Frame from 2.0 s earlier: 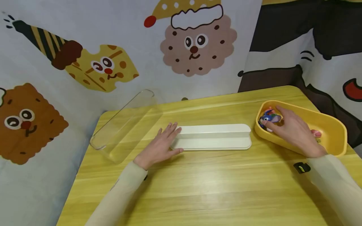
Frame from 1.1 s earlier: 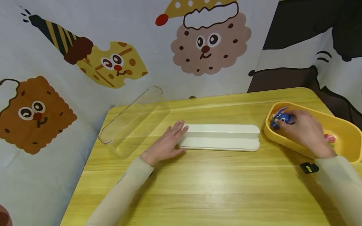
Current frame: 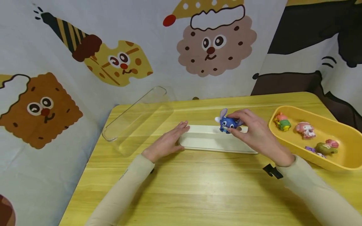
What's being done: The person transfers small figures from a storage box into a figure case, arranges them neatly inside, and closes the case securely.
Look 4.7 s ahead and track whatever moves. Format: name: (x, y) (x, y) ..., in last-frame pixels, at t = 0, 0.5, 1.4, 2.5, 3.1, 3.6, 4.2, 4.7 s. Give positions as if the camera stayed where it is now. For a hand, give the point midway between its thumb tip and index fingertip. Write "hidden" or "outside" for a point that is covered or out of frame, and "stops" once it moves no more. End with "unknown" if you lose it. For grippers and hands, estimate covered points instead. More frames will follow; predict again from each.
blue Stitch figure: (228, 124) (203, 131) (192, 140) stops
right hand: (230, 125) (204, 133) (193, 141) (199, 136) (229, 128) (266, 124) (293, 115) (291, 109)

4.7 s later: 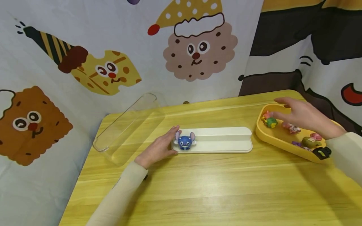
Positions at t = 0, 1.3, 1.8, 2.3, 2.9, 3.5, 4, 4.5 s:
pink bear figure in green outfit: (270, 119) (268, 120) (269, 119) (273, 117) (283, 111) (278, 114) (257, 120) (235, 126)
right hand: (275, 107) (264, 119) (267, 121) (273, 118) (285, 111) (277, 114) (256, 120) (234, 126)

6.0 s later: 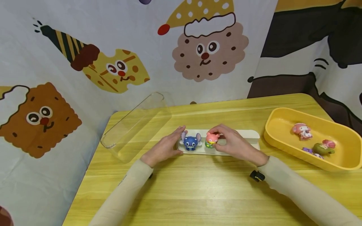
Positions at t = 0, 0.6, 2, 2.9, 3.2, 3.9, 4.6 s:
right hand: (213, 140) (209, 144) (212, 140) (261, 122) (282, 118) (307, 116) (307, 121)

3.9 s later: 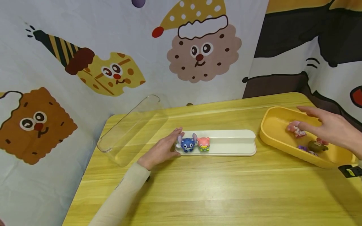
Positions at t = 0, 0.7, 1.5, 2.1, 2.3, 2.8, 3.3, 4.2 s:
pink and white My Melody figure: (296, 129) (296, 129) (296, 129) (295, 129) (286, 129) (285, 128) (284, 128) (287, 118)
right hand: (300, 114) (301, 120) (302, 120) (294, 122) (288, 124) (289, 123) (285, 128) (290, 118)

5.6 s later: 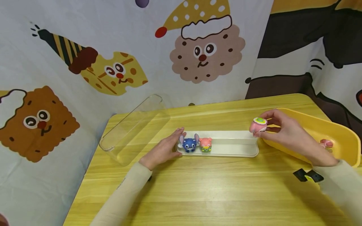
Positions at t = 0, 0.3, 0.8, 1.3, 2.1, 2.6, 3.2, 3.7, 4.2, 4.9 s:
pink and white My Melody figure: (259, 126) (249, 130) (239, 136) (231, 139) (223, 143) stops
right hand: (261, 128) (251, 131) (237, 138) (230, 142) (222, 146) (221, 148) (222, 149) (225, 148) (223, 147) (227, 146)

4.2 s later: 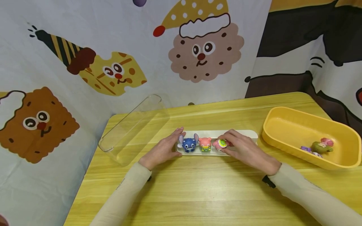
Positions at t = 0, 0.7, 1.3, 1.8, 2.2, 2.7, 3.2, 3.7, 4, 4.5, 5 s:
purple and white figure: (310, 151) (310, 151) (310, 151) (310, 151) (310, 151) (310, 151) (310, 151) (304, 146) (303, 145) (302, 142) (294, 140)
right hand: (222, 147) (226, 145) (255, 135) (282, 132) (304, 130) (314, 137) (310, 145) (302, 141) (299, 142) (295, 133) (300, 140)

